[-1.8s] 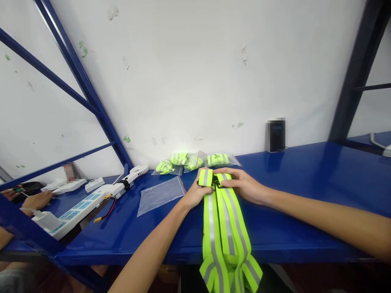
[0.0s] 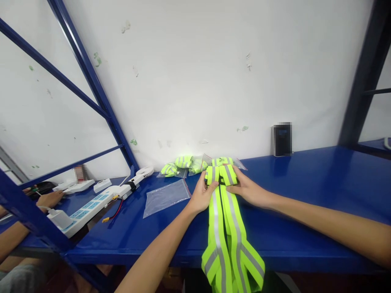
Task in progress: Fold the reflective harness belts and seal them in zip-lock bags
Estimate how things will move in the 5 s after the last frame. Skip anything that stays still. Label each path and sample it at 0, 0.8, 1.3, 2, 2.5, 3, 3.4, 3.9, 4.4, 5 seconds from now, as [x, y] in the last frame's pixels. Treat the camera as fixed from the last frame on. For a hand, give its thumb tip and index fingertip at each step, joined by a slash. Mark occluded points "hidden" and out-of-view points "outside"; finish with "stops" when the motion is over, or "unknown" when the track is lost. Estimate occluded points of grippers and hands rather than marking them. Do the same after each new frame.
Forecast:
left hand: [218, 182]/[215, 170] [219, 182]/[216, 172] [224, 188]/[222, 178] [224, 188]/[225, 179] [214, 178]/[215, 174] [217, 187]/[211, 171] [218, 185]/[207, 167] [219, 186]/[210, 169] [218, 184]/[214, 175] [212, 179]/[213, 167]
right hand: [225, 187]/[222, 165] [227, 182]/[223, 166] [227, 179]/[224, 164] [228, 181]/[225, 166] [228, 186]/[221, 179] [225, 183]/[221, 177] [225, 182]/[222, 176] [225, 187]/[221, 172] [224, 190]/[222, 170] [228, 186]/[222, 168]

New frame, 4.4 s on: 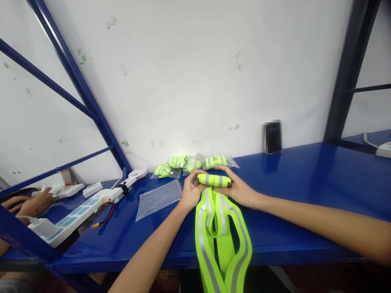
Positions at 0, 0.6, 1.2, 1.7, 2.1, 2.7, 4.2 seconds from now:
neon yellow reflective harness belt: [220, 221] [225, 219] [227, 218] [226, 225] [219, 216] stops
left hand: [211, 184]/[206, 175] [204, 179]/[205, 167] [212, 182]/[212, 176] [215, 191]/[212, 184] [205, 180]/[201, 174] stops
right hand: [216, 190]/[215, 170] [220, 185]/[215, 167] [219, 184]/[216, 165] [216, 194]/[209, 170] [221, 179]/[222, 180] [216, 184]/[220, 186] [219, 183]/[215, 177]

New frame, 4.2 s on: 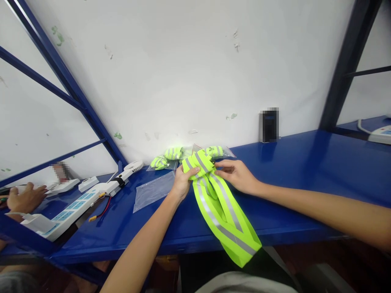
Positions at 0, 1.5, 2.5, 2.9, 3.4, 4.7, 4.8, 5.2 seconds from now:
neon yellow reflective harness belt: [215, 202] [212, 207] [209, 178] [207, 180] [207, 186] stops
left hand: [200, 169]/[197, 163] [210, 176]/[205, 162] [202, 167]/[207, 168] [205, 172]/[198, 176] [209, 173]/[205, 173] [212, 180]/[197, 158] [212, 181]/[200, 158] [206, 173]/[199, 158]
right hand: [215, 173]/[210, 167] [215, 178]/[209, 170] [219, 167]/[214, 152] [216, 166]/[214, 155] [216, 171]/[212, 154] [222, 175]/[206, 165] [223, 176]/[206, 166] [221, 176]/[201, 168]

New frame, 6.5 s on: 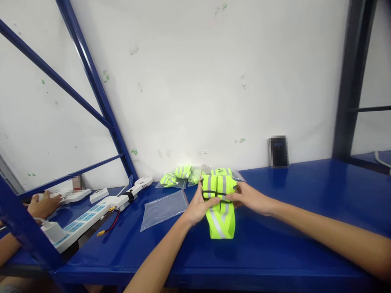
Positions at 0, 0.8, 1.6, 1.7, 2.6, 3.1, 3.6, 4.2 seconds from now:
neon yellow reflective harness belt: [219, 200] [219, 203] [223, 191] [224, 189] [225, 193] [225, 200] [224, 209] [224, 206]
left hand: [220, 198]/[208, 176] [215, 206]/[210, 179] [223, 198]/[226, 197] [223, 197]/[226, 196] [221, 208]/[223, 189] [222, 204]/[227, 193] [224, 201]/[222, 202] [222, 198]/[224, 188]
right hand: [224, 196]/[218, 188] [223, 198]/[217, 191] [227, 191]/[221, 180] [227, 191]/[223, 180] [227, 192]/[223, 187] [227, 202]/[220, 194] [229, 196]/[221, 196] [221, 206]/[219, 195]

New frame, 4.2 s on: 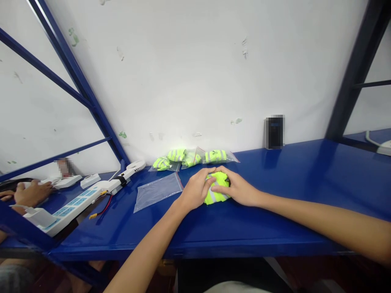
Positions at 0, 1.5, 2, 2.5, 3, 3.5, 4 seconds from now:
neon yellow reflective harness belt: [217, 187] [224, 184] [228, 182] [229, 179] [232, 169] stops
clear zip-lock bag: [158, 191] [158, 191] [158, 191] [157, 188] [190, 181] [192, 180] [196, 178]
left hand: [215, 179]/[218, 170] [215, 168]/[223, 180] [220, 189]/[218, 168] [184, 189]/[181, 168] [223, 192]/[218, 172] [223, 191]/[215, 178] [227, 187]/[218, 174]
right hand: [214, 187]/[212, 176] [219, 177]/[214, 171] [223, 170]/[221, 170] [219, 170]/[222, 170] [227, 157]/[228, 159] stops

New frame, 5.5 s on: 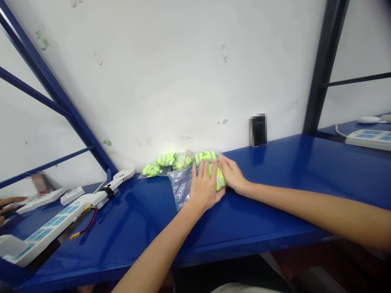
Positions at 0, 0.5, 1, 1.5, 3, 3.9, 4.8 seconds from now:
neon yellow reflective harness belt: [218, 177] [221, 172] [210, 174] [204, 174] [197, 170] [196, 171] [180, 185]
clear zip-lock bag: [186, 186] [188, 183] [180, 182] [177, 183] [181, 182] [190, 178] [198, 186]
left hand: [223, 188]/[217, 162] [230, 185]/[220, 161] [212, 185]/[213, 162] [207, 185]/[206, 164] [208, 175]/[203, 162] [208, 176]/[204, 161] [221, 199]/[225, 170]
right hand: [218, 157]/[214, 165] [222, 151]/[218, 160] [212, 162]/[216, 165] [212, 172]/[211, 168] [214, 185]/[199, 171] [213, 190]/[198, 175] [211, 209]/[211, 206]

